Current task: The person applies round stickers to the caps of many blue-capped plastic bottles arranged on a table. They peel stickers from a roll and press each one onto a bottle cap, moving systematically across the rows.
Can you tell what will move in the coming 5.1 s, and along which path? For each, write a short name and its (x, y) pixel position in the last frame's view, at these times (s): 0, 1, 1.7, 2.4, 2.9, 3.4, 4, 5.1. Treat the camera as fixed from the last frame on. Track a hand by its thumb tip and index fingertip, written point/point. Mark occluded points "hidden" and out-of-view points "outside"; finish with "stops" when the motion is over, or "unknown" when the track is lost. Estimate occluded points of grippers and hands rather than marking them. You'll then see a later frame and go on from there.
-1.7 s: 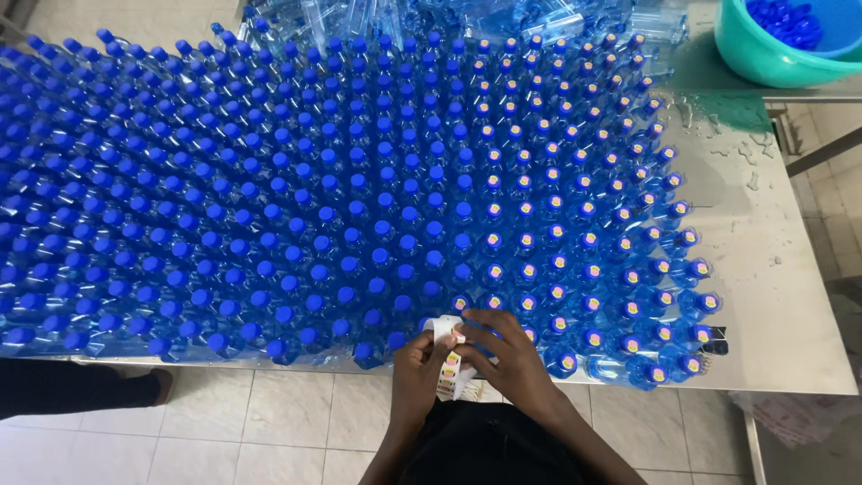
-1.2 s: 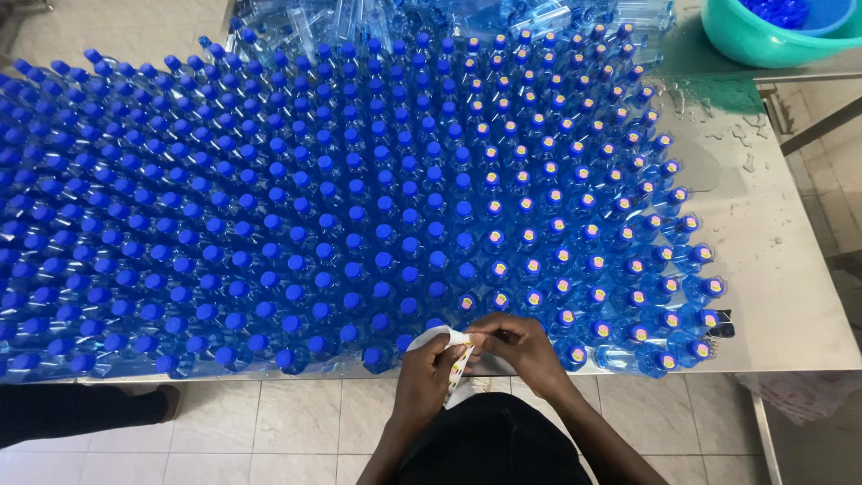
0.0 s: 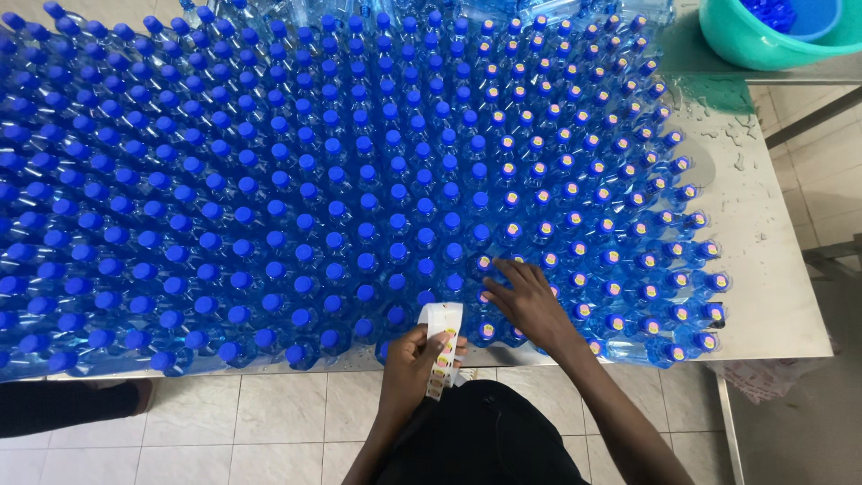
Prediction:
white sticker roll strip: (442, 342) (422, 358) (434, 332) (439, 319) (439, 319) (432, 320) (441, 324) (436, 327)
round yellow and pink sticker: hidden (440, 344) (442, 310) (481, 229) stops
round yellow and pink sticker: hidden hidden hidden hidden hidden hidden (453, 302) (486, 199)
left hand: (447, 333)/(457, 331) (436, 347)/(441, 352) (441, 318)/(448, 324) (446, 314)/(456, 318) (446, 313)/(454, 312) (436, 311)/(444, 310) (448, 319)/(460, 316) (441, 321)/(451, 317)
right hand: (487, 298)/(484, 282) (441, 339)/(439, 343) (449, 318)/(442, 305) (487, 240)/(480, 231) (482, 246)/(478, 236) (493, 272)/(485, 250) (456, 324)/(454, 308) (492, 207)/(491, 199)

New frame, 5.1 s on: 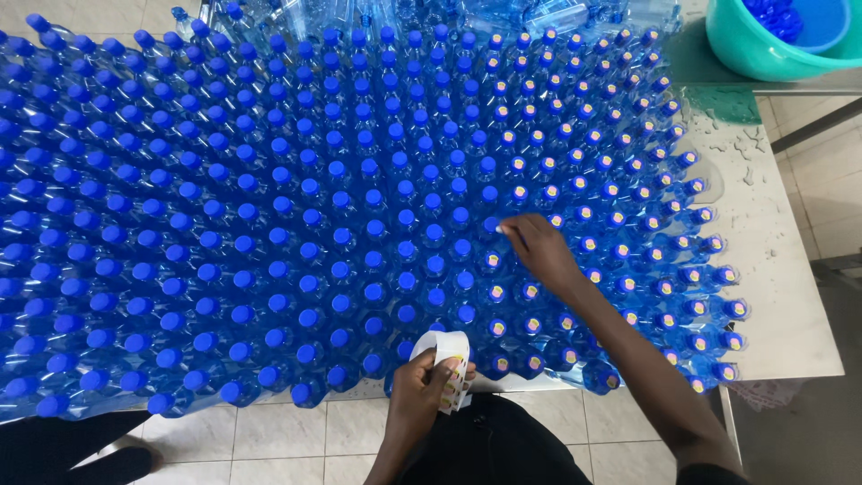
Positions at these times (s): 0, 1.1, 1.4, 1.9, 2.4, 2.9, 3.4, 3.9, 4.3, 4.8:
round yellow and pink sticker: hidden hidden hidden hidden (463, 357) (476, 359) (502, 189) (491, 191) stops
left hand: (454, 359)/(464, 352) (451, 350)/(459, 348) (449, 355)/(457, 349) (440, 350)/(442, 365) (461, 364)/(458, 380) (464, 370)/(457, 393) (451, 360)/(458, 350) (450, 352)/(453, 343) stops
right hand: (504, 234)/(502, 224) (489, 244)/(488, 228) (498, 249)/(492, 226) (462, 358)/(459, 338) (468, 365)/(465, 351) (475, 357)/(468, 361) (501, 193)/(499, 188) (492, 193)/(491, 191) (488, 205)/(486, 195) (501, 214)/(499, 201)

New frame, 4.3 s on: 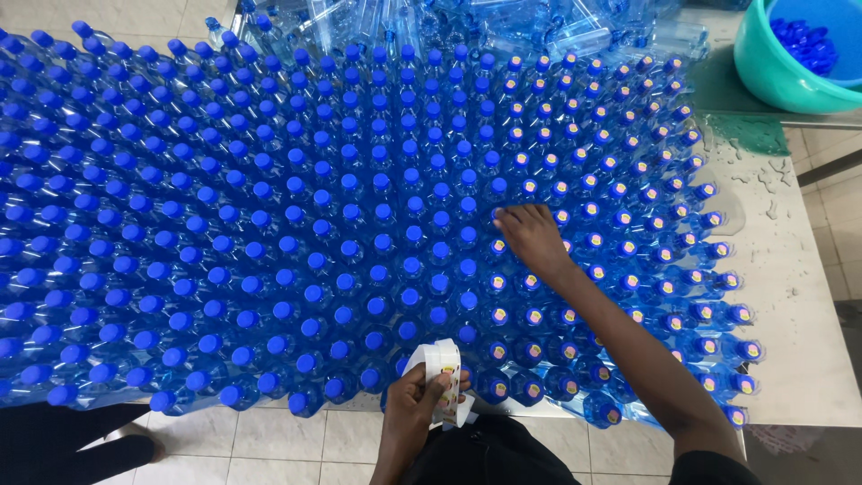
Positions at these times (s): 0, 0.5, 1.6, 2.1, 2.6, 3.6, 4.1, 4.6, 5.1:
white sticker roll strip: (443, 376) (437, 377) (442, 394) (454, 375) (447, 371) (442, 366) (435, 371) (439, 390) (452, 389)
round yellow and pink sticker: hidden hidden (452, 377) (485, 295) (498, 178) stops
round yellow and pink sticker: hidden hidden hidden hidden hidden hidden (438, 359) (445, 374) (465, 367)
left hand: (449, 373)/(455, 363) (441, 376)/(448, 361) (447, 381)/(453, 395) (460, 375)/(468, 360) (451, 368)/(458, 361) (443, 364)/(450, 351) (435, 359)/(442, 368) (445, 381)/(439, 402) (458, 380)/(438, 404)
right hand: (498, 224)/(496, 214) (510, 234)/(509, 221) (456, 384)/(449, 369) (494, 287)/(487, 292) (498, 181)/(498, 176) (514, 212)/(512, 200) (440, 376)/(437, 356) (450, 378)/(444, 368) (465, 369)/(461, 367)

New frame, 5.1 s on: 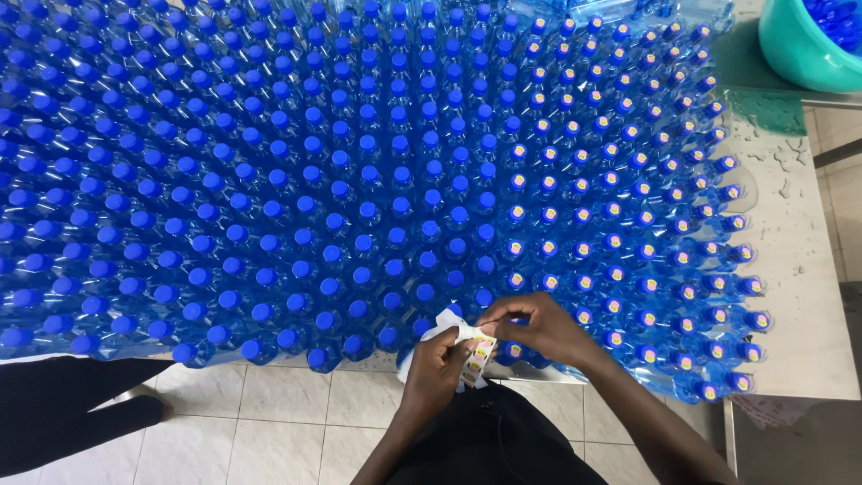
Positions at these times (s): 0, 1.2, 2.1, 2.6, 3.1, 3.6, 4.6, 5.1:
white sticker roll strip: (467, 349) (452, 319) (449, 322) (449, 320) (449, 319) (453, 318) (457, 326) (451, 349)
round yellow and pink sticker: (482, 327) (511, 127) (513, 126) (520, 112) (514, 122) stops
left hand: (473, 341)/(454, 363) (456, 316)/(462, 309) (451, 321)/(458, 313) (452, 320)/(456, 308) (453, 320)/(456, 309) (458, 317)/(461, 305) (455, 321)/(466, 317) (469, 350)/(476, 340)
right hand: (483, 329)/(478, 328) (510, 130)/(508, 127) (513, 129)/(512, 126) (522, 113)/(521, 111) (513, 126)/(511, 122) (510, 145)/(507, 127) (468, 326)/(460, 304) (458, 364)/(446, 331)

